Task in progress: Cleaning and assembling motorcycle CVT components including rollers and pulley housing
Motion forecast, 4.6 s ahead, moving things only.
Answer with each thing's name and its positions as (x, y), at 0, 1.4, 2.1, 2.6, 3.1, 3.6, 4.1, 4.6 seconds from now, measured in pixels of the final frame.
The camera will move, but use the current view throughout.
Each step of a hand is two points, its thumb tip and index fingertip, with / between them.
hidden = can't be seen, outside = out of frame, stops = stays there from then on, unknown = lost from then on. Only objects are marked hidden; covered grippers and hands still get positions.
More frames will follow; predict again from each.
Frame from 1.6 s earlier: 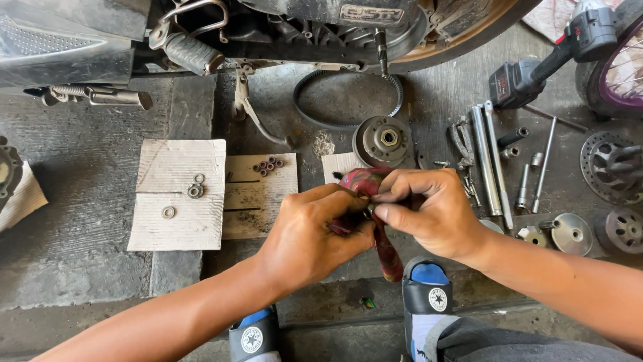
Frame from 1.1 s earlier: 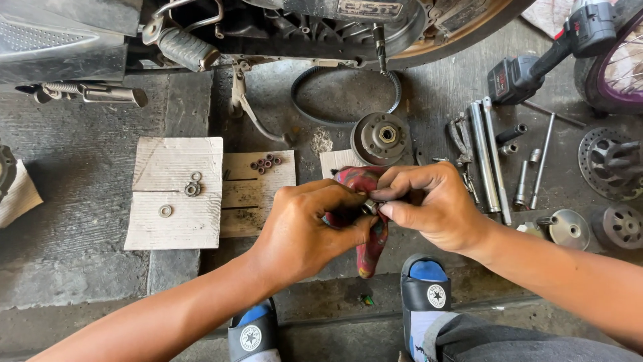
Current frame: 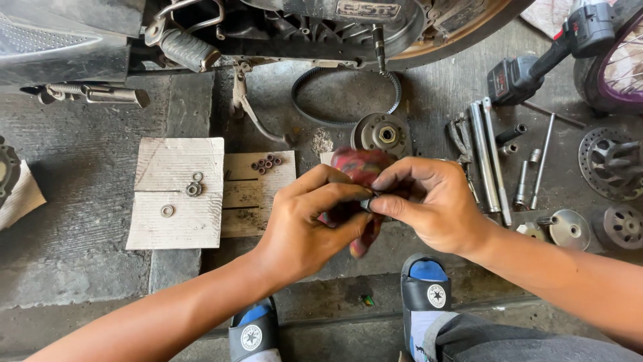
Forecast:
red patterned rag: (362, 181) (362, 196) (360, 223) (368, 253) (360, 155) (363, 228) (370, 232) (363, 205)
silver hex nut: (367, 203) (370, 195) (373, 194) (364, 196) (372, 196) (363, 180) (362, 196) (361, 189)
green-handled screwdriver: hidden hidden (417, 206) (401, 201) hidden hidden hidden hidden
left hand: (361, 220)/(366, 196) (363, 209)/(374, 188) (365, 210)/(370, 187) (356, 206)/(357, 194) (366, 210)/(372, 194) (355, 196)/(358, 177) (356, 206)/(365, 182) (354, 203)/(362, 169)
right hand: (381, 209)/(379, 195) (388, 199)/(387, 192) (388, 202)/(384, 194) (374, 198)/(367, 199) (387, 194)/(379, 192) (385, 188)/(378, 185) (381, 195)/(373, 193) (389, 185)/(382, 180)

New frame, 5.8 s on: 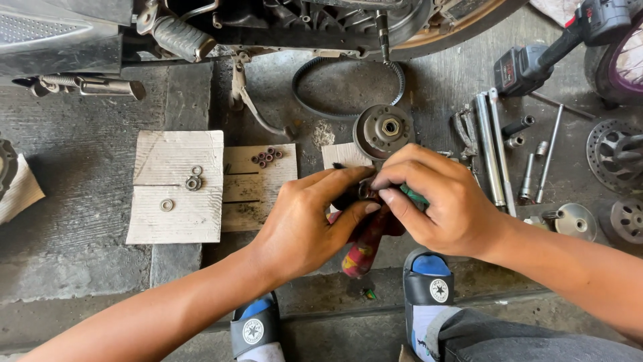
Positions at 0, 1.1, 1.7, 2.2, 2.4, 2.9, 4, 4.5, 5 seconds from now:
red patterned rag: (366, 241) (358, 231) (361, 238) (367, 218) (371, 234) (368, 223) (440, 192) (402, 195) (399, 119)
silver hex nut: (367, 190) (368, 195) (367, 193) (365, 195) (360, 199) (353, 187) (437, 144) (364, 172) (380, 155)
green-handled screwdriver: (410, 195) (411, 194) (411, 191) (413, 197) (413, 198) (414, 199) (454, 236) hidden hidden
left hand: (366, 208)/(365, 171) (372, 214)/(364, 192) (370, 211)/(362, 189) (364, 216)/(365, 185) (359, 217)/(364, 185) (352, 207)/(360, 174) (437, 160)/(429, 119) (368, 196)/(372, 153) (381, 176)/(374, 149)
right hand: (387, 193)/(380, 186) (389, 188)/(380, 180) (391, 187)/(382, 180) (389, 190)/(381, 183) (379, 204)/(373, 200) (388, 206)/(385, 201) (415, 125)/(426, 107) (450, 139)/(441, 136) (402, 153)/(394, 145)

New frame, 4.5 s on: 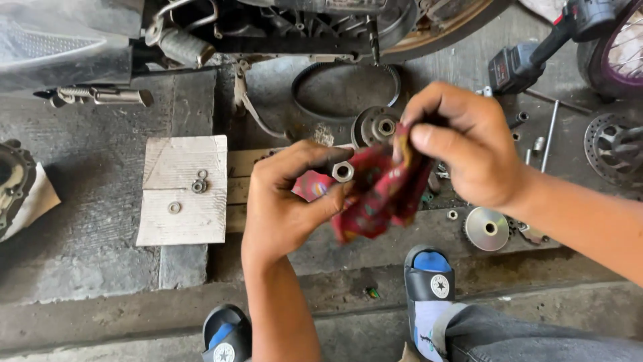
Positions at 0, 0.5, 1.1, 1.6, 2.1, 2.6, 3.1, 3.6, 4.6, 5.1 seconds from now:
red patterned rag: (377, 191) (374, 124) (370, 143) (373, 148) (370, 147) (372, 149) (374, 154) (377, 183) (381, 195) (381, 201)
silver hex nut: (343, 172) (358, 155) (352, 175) (352, 179) (351, 178) (350, 175) (350, 176) (350, 174) (362, 174) (370, 180)
left hand: (347, 194)/(349, 155) (361, 176)/(353, 152) (350, 195)/(346, 168) (349, 198)/(345, 169) (347, 199)/(344, 172) (351, 194)/(345, 170) (350, 195)/(343, 171) (353, 193)/(345, 165) (368, 196)/(358, 177) (378, 200)/(362, 180)
right hand: (415, 140)/(407, 138) (378, 155)/(369, 147) (377, 189)/(357, 187) (388, 170)/(376, 171) (385, 176)/(371, 178) (381, 178)/(370, 180) (383, 183)/(369, 185) (381, 177)/(370, 177) (385, 166)/(381, 158) (392, 176)/(384, 169)

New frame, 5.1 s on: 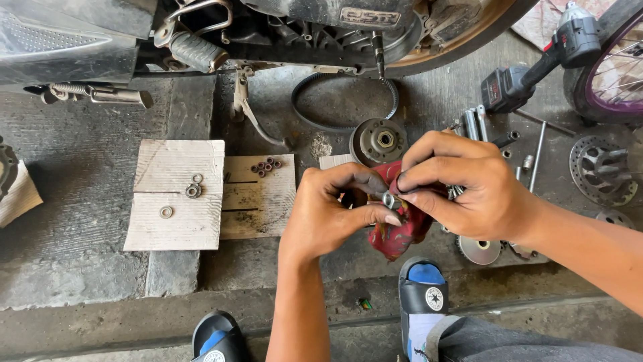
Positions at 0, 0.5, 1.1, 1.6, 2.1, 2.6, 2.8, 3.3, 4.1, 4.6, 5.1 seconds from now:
red patterned rag: (400, 221) (378, 220) (392, 206) (300, 203) (297, 187) (292, 183) (292, 192) (306, 199) (281, 179) (281, 179) (301, 200)
silver hex nut: (391, 200) (375, 171) (384, 166) (373, 164) (424, 208) (452, 232) (448, 240) stops
metal washer: (197, 189) (197, 189) (197, 189) (197, 189) (197, 189) (197, 189) (197, 189) (197, 189) (193, 190) (192, 192) (219, 179)
left hand: (396, 220)/(380, 199) (381, 185)/(368, 174) (385, 178)/(380, 169) (376, 174)/(370, 169) (376, 182)/(371, 181) (373, 177)/(367, 176) (356, 176)/(351, 173) (228, 183)/(233, 184) (177, 240)/(171, 240) (185, 199)/(189, 197) (217, 188)/(222, 187)
right hand: (411, 196)/(405, 190) (384, 186)/(377, 145) (403, 161)/(393, 161) (378, 177)/(372, 160) (440, 215)/(439, 200) (454, 241)/(456, 229) (459, 220)/(458, 208) (277, 172)/(270, 166) (199, 200)/(190, 190) (197, 186)/(199, 178) (255, 157)/(269, 148)

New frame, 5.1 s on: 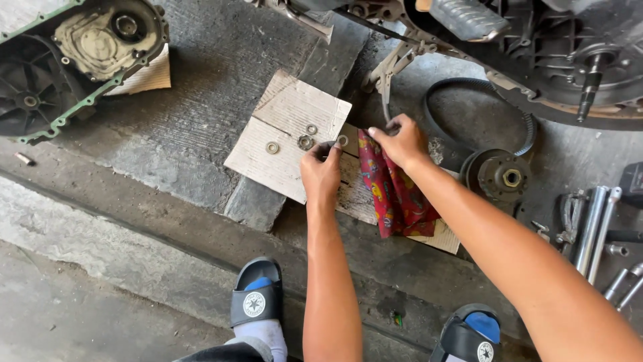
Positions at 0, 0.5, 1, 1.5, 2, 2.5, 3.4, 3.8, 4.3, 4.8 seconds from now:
red patterned rag: (394, 191) (450, 188) (543, 267) (573, 296) (598, 308) (569, 290) (549, 272) (564, 265) (560, 273) (545, 266)
metal washer: (343, 141) (471, 164) (609, 247) outside outside outside (619, 226) (629, 243) (606, 248) (610, 227)
left hand: (339, 148)/(340, 149) (457, 171)/(452, 171) (588, 253)/(597, 248) (640, 272)/outside (633, 284)/(638, 276) (611, 258)/(611, 246) (580, 226)/(575, 221) (602, 260)/(594, 254) (581, 253)/(573, 249) (580, 228)/(581, 229)
right hand: (374, 132)/(389, 129) (482, 167)/(481, 163) (585, 245)/(581, 237) (636, 278)/(635, 246) outside (640, 263)/(630, 251) (608, 249)/(596, 247) (619, 241)/(611, 233) (596, 253)/(591, 246) (592, 233)/(581, 222)

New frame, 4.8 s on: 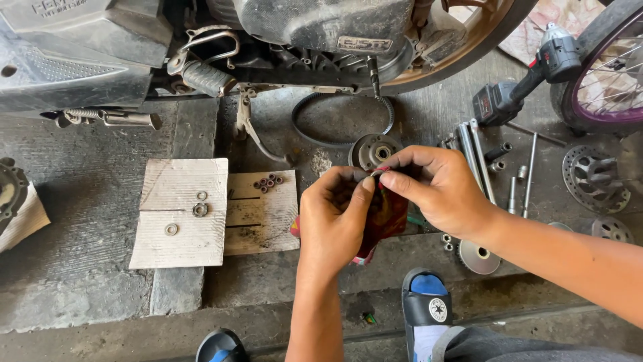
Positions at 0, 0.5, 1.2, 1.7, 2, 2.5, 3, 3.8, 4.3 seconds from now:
red patterned rag: (382, 219) (384, 220) (384, 217) (390, 219) (391, 223) (390, 209) (383, 211) (393, 221) (337, 221)
metal washer: (377, 174) (372, 179) (371, 177) (377, 173) (377, 182) (381, 170) (370, 179) (340, 179) (326, 179)
left hand: (367, 183)/(371, 183) (363, 187)/(367, 188) (361, 180)/(366, 182) (370, 185)/(370, 178) (370, 196)/(372, 187) (373, 187)/(375, 178) (363, 182)/(366, 174) (369, 206)/(376, 197) (318, 186)/(319, 184)
right hand: (384, 181)/(379, 176) (382, 190)/(376, 181) (392, 184)/(381, 176) (387, 183)/(381, 174) (389, 186)/(384, 178) (386, 186)/(384, 170) (389, 189)/(388, 185) (379, 190)/(375, 190) (341, 188)/(339, 181)

